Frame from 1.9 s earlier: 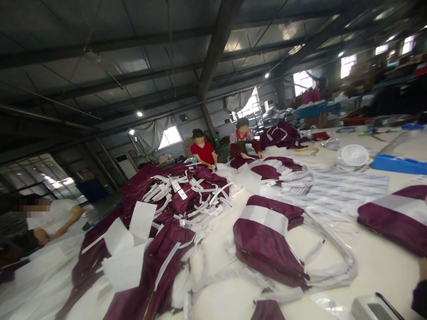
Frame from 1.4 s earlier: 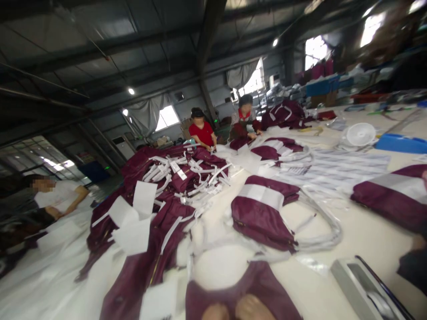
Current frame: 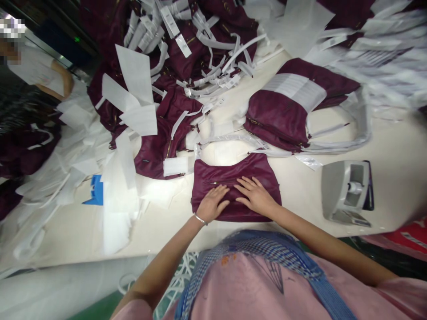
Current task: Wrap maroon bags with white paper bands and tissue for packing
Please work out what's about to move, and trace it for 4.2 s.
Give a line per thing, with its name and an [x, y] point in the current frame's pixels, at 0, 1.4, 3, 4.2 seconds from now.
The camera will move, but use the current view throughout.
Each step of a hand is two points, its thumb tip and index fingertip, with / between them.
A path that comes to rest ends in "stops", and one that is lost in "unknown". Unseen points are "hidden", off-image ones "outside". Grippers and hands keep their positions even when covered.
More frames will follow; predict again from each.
white paper band: [223, 231] [223, 231] [218, 155] [224, 197]
left hand: [227, 201]/[228, 188] [236, 209]/[240, 197] [235, 208]/[239, 197] [235, 210]/[235, 198]

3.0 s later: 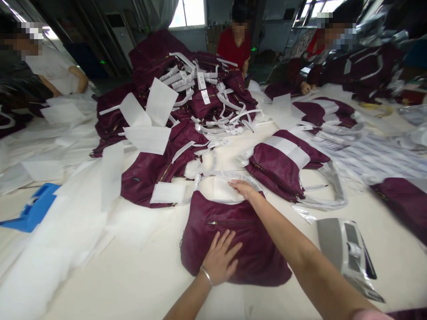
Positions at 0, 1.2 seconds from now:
white paper band: [228, 189] [230, 242]
right hand: [228, 183]/[231, 181] [251, 260]/[233, 252]

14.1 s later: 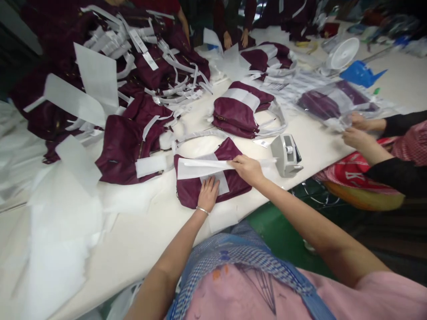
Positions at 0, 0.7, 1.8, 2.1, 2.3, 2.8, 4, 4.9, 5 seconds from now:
long folded white tissue strip: [223, 166] [229, 201] [222, 202] stops
left hand: [218, 192]/[219, 182] [215, 196]/[224, 185] [217, 201]/[226, 192] [214, 203]/[225, 195] [215, 204]/[225, 195] [220, 212]/[221, 195] [214, 205]/[215, 198] [214, 203]/[216, 198] [212, 200]/[213, 199]
right hand: [234, 167]/[228, 164] [227, 203]/[220, 200] [239, 217]/[227, 215] [239, 216]/[228, 214] [235, 214]/[227, 213] [228, 197]/[221, 196] [228, 202]/[224, 197] [234, 204]/[227, 197] [230, 200]/[226, 194]

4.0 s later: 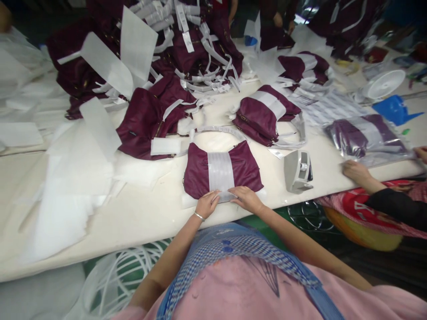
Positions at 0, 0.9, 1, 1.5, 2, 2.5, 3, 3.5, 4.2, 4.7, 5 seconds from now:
left hand: [219, 198]/[221, 192] [219, 196]/[221, 193] [218, 194]/[218, 193] [216, 186]/[213, 186] [216, 183]/[209, 177] [218, 184]/[217, 176] [230, 195]/[230, 184] [231, 195]/[229, 183] [232, 195]/[229, 183] [231, 195]/[229, 183] [240, 193]/[229, 182]
right hand: [232, 199]/[229, 193] [238, 203]/[232, 194] [235, 198]/[232, 191] [232, 188]/[231, 179] [229, 185]/[229, 168] [226, 182]/[229, 164] [267, 177]/[263, 169] [305, 172]/[305, 175] [312, 193]/[309, 192] [308, 194]/[305, 194] [293, 195]/[288, 194]

